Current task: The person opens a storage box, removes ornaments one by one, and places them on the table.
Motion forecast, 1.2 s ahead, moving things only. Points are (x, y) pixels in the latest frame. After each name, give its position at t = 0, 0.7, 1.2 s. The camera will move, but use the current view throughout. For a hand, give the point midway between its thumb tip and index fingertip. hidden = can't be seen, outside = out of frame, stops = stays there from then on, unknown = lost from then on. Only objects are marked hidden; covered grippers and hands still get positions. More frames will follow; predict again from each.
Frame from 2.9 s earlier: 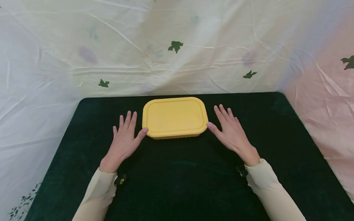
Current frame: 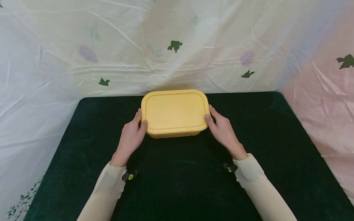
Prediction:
yellow plastic box lid: (176, 111) (186, 109) (200, 110)
left hand: (144, 113) (152, 111) (165, 112)
right hand: (208, 109) (222, 106) (235, 109)

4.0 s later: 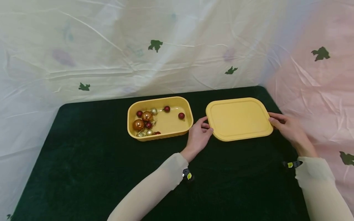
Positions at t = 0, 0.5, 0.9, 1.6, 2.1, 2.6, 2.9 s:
yellow plastic box lid: (240, 118) (237, 120) (236, 121) (235, 123) stops
left hand: (211, 123) (210, 123) (209, 124) (210, 126) (212, 129) (196, 132) (182, 134)
right hand: (268, 116) (266, 118) (264, 119) (265, 118) (262, 116) (247, 117) (232, 120)

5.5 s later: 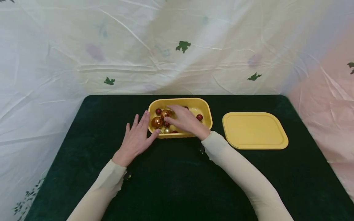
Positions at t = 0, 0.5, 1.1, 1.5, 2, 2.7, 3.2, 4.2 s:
large shiny copper bauble: (166, 115) (166, 115) (167, 114) (171, 112) (181, 117) (191, 135) (192, 144) (190, 150)
right hand: (166, 112) (164, 113) (165, 113) (171, 112) (181, 116) (192, 136) (193, 145) (191, 150)

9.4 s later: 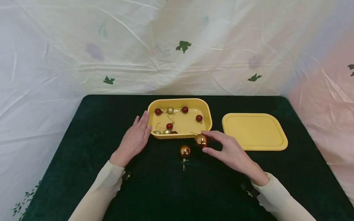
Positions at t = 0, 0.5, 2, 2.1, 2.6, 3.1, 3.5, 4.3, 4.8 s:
large shiny copper bauble: (201, 141) (203, 148) (199, 153) stops
right hand: (203, 141) (204, 148) (199, 152) unknown

